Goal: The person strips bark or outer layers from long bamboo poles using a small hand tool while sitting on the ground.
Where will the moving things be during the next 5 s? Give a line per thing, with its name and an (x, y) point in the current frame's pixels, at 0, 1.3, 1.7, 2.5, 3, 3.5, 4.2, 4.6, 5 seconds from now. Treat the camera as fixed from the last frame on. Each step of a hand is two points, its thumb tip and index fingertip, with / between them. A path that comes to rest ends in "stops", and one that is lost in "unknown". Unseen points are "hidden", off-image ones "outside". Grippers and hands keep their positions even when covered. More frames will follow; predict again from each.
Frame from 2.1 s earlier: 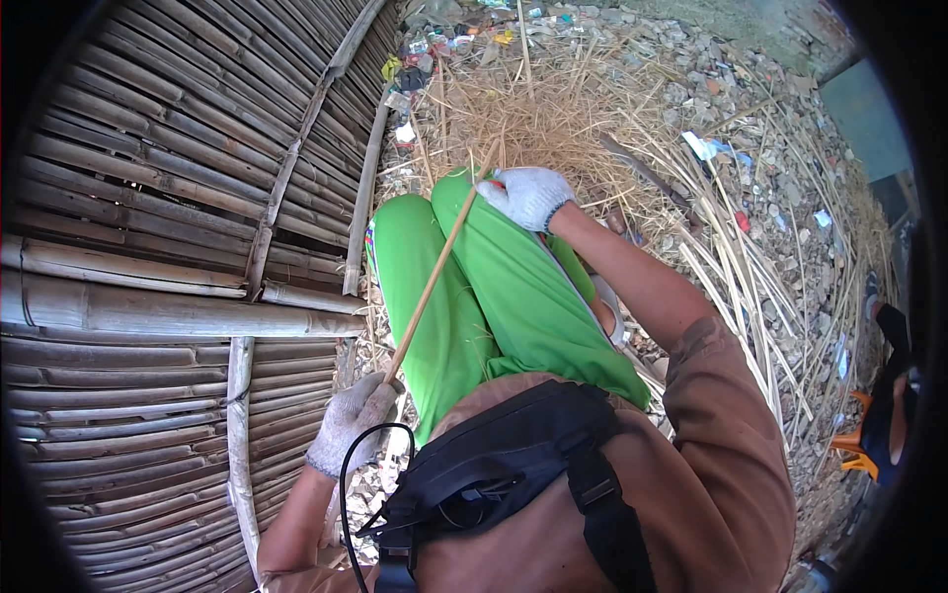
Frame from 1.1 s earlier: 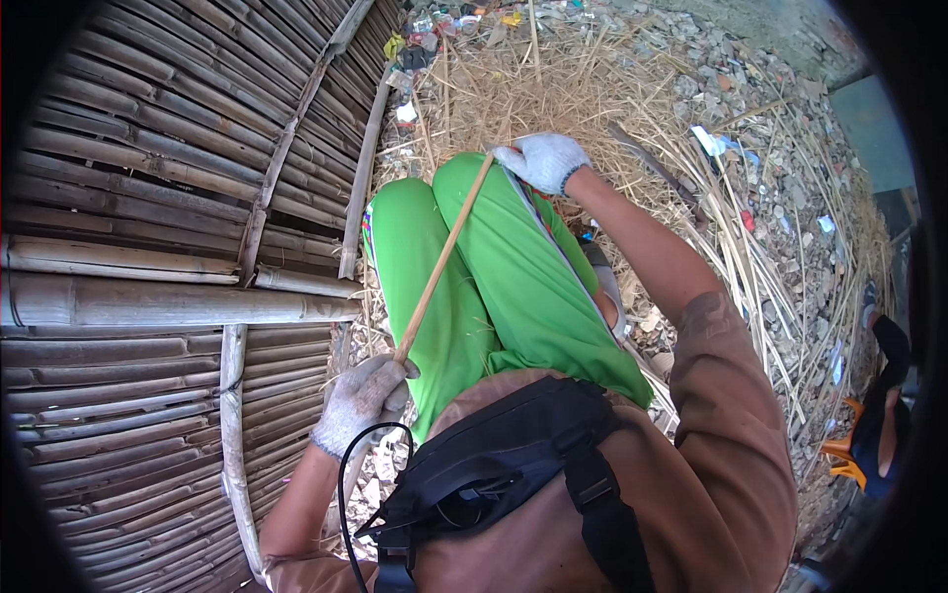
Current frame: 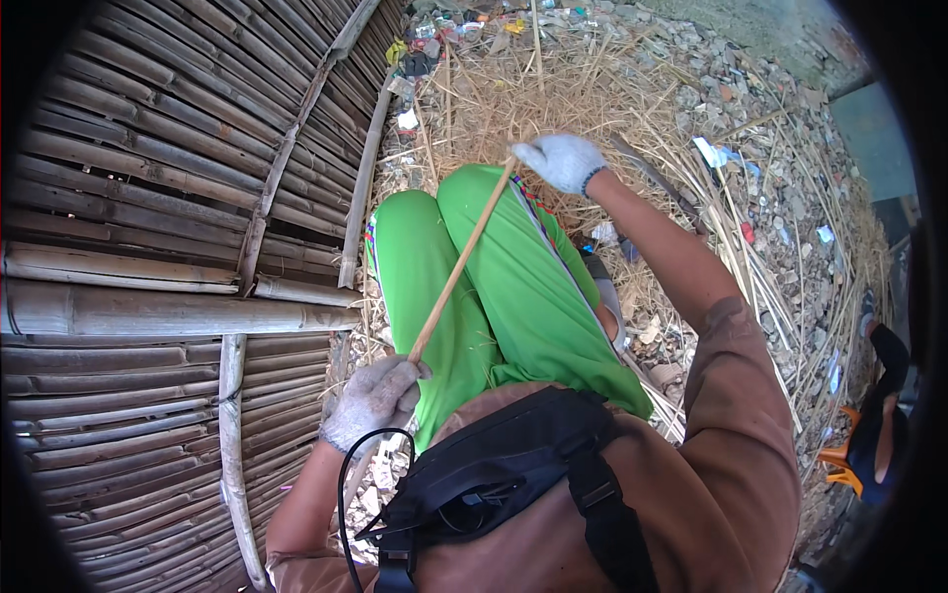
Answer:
thin bamboo strip: (436, 314) (429, 309) (424, 308) (437, 283) (423, 311) (455, 180) (499, 173) (481, 222) (477, 219)
red-handled knife: hidden (520, 176) (504, 178) (495, 196) (506, 112) (518, 10) (550, 43) (541, 131) (506, 166)
left hand: (411, 366)/(427, 380) (413, 376)/(415, 364) (416, 340)/(420, 359) (434, 306)/(425, 307) (408, 361)/(402, 359) (439, 223)/(467, 236) (513, 153)/(521, 153) (487, 194)/(500, 197) (482, 198)/(497, 204)
right hand: (516, 151)/(541, 162) (504, 179)/(531, 194) (490, 181)/(520, 192) (479, 203)/(514, 207) (507, 145)/(534, 155) (479, 18)/(492, 44) (523, 47)/(547, 83) (534, 146)/(550, 143) (501, 174)/(535, 177)

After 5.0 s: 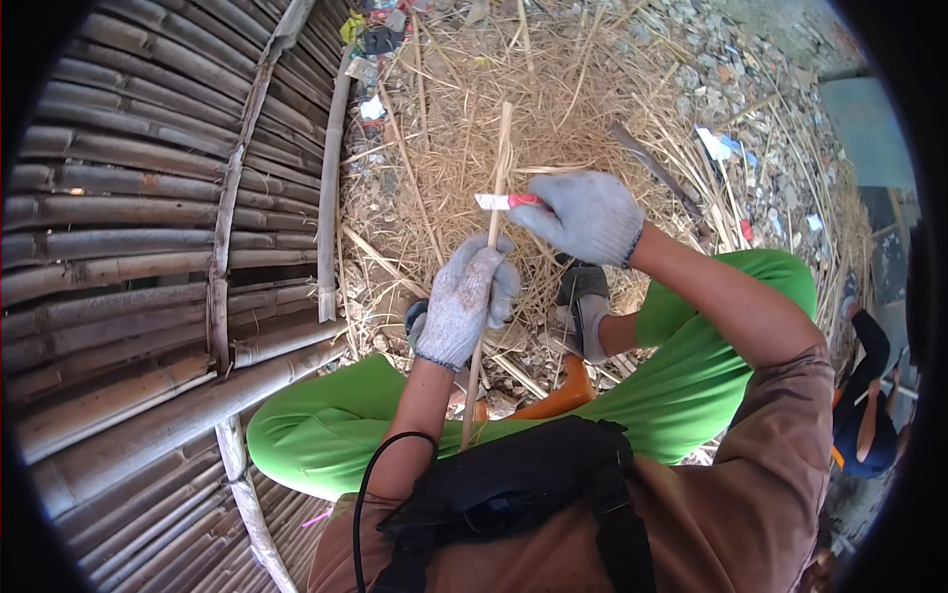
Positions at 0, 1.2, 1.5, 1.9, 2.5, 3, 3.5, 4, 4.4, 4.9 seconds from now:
thin bamboo strip: (487, 273) (509, 290) (514, 291) (505, 290) (495, 296) (504, 297) (507, 297) (504, 295) (519, 296) (501, 292)
red-handled knife: (518, 202) (542, 199) (556, 172) (545, 188) (528, 211) (535, 189) (543, 166) (544, 167) (582, 107) (527, 201)
left hand: (493, 249)/(509, 250) (522, 268)/(530, 264) (524, 272)/(530, 273) (511, 276)/(520, 275) (508, 260)/(521, 261) (521, 280)/(528, 275) (516, 279)/(527, 279) (504, 271)/(515, 268) (525, 288)/(532, 286) (510, 284)/(519, 278)
right hand: (516, 218)/(552, 211) (536, 220)/(567, 209) (544, 197)/(581, 189) (706, 54)/(710, 80) (523, 230)/(557, 217) (623, 69)/(627, 83) (540, 173)/(573, 174) (543, 186)/(569, 189) (562, 133)/(593, 151) (525, 229)/(550, 216)

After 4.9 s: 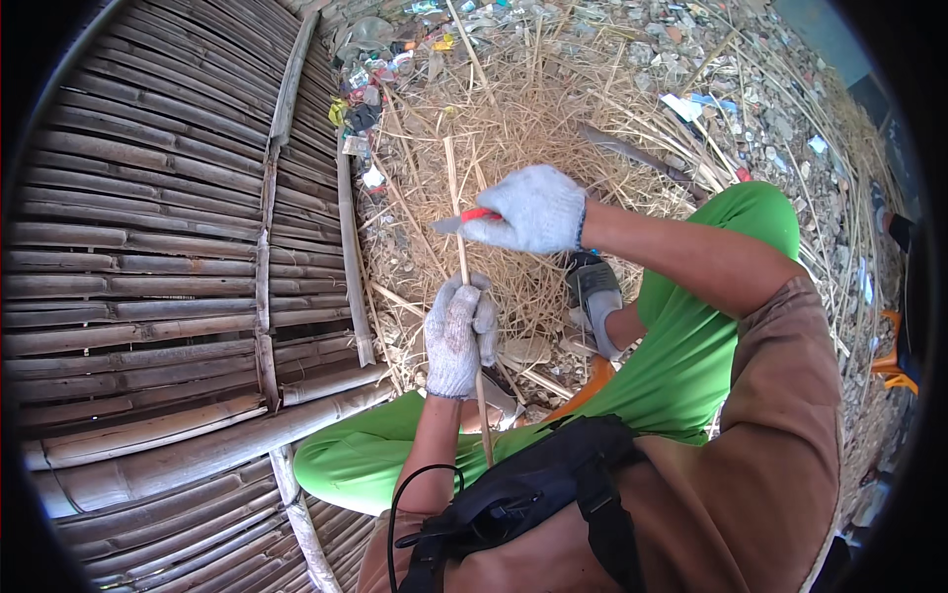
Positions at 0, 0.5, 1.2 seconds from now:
red-handled knife: (472, 216) (524, 65) (516, 97)
left hand: (471, 287)/(484, 283) (491, 293)/(504, 293) (471, 293)/(495, 293)
right hand: (472, 239)/(502, 224) (511, 84)/(540, 97) (495, 117)/(536, 125)

